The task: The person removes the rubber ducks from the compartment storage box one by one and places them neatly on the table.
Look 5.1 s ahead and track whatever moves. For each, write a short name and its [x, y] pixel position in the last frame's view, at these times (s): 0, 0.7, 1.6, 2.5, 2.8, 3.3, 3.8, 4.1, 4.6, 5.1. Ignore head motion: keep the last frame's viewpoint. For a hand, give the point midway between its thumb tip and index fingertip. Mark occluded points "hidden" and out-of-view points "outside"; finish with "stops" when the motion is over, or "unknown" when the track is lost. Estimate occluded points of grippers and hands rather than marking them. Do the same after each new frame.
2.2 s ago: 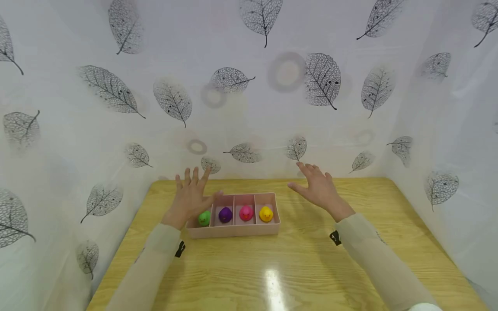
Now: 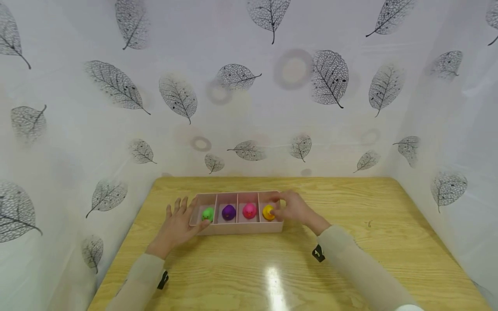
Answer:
yellow rubber duck: [268, 213] [268, 213] [269, 212] [269, 211] [270, 205] [276, 197] [286, 193] [293, 191] [299, 193] [303, 197]
right hand: [269, 207] [268, 211] [267, 212] [266, 212] [266, 206] [273, 199] [283, 195] [290, 194] [298, 195] [301, 198]

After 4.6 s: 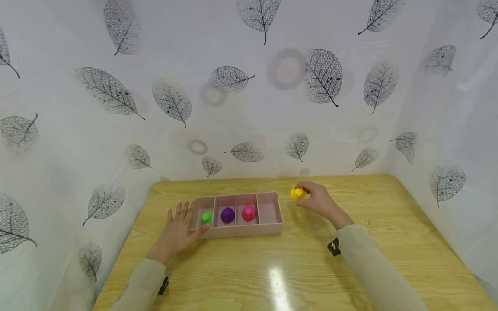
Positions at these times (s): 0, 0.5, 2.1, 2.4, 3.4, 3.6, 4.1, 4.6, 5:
right hand: [296, 195] [299, 198] [302, 201] [302, 201] [294, 194] [289, 192] [275, 193] [264, 199] [258, 204]

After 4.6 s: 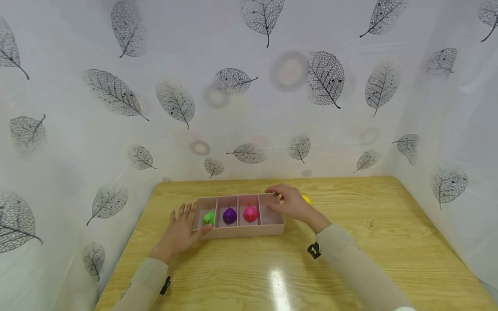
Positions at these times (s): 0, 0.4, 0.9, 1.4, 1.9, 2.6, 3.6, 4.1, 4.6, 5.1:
pink rubber duck: [251, 213] [251, 213] [251, 213] [251, 213] [251, 213] [251, 214] [251, 211] [251, 204] [256, 199] [269, 195]
right hand: [266, 199] [260, 205] [254, 208] [252, 211] [250, 213] [248, 214] [249, 212] [251, 207] [256, 202] [267, 198]

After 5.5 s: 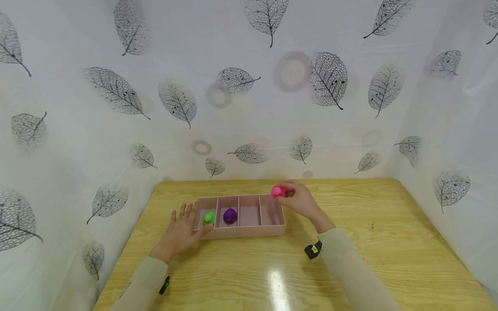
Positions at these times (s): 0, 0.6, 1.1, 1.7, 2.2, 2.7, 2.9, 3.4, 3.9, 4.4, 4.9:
pink rubber duck: [279, 192] [289, 189] [300, 187] [313, 190] [320, 192] [324, 197] [323, 198] [322, 200] stops
right hand: [276, 194] [287, 190] [297, 189] [311, 190] [318, 192] [322, 197] stops

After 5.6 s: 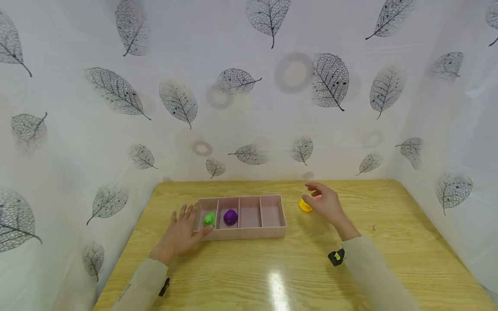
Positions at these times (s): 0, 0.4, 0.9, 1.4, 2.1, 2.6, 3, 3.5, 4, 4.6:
right hand: [305, 190] [290, 192] [271, 197] [256, 204] [239, 210] [233, 213] [231, 216] [230, 218] stops

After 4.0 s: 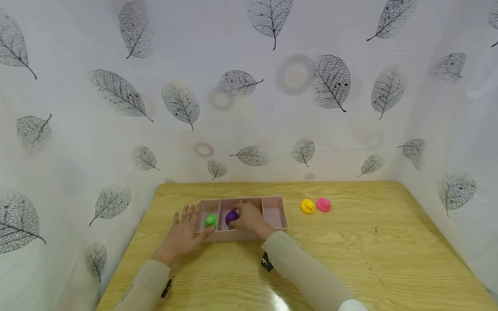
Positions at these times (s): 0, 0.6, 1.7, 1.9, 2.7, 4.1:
purple rubber duck: [232, 219] [233, 218] [236, 206] [240, 205] [261, 195] [305, 188]
right hand: [230, 220] [229, 220] [235, 208] [238, 207] [257, 197] [302, 187]

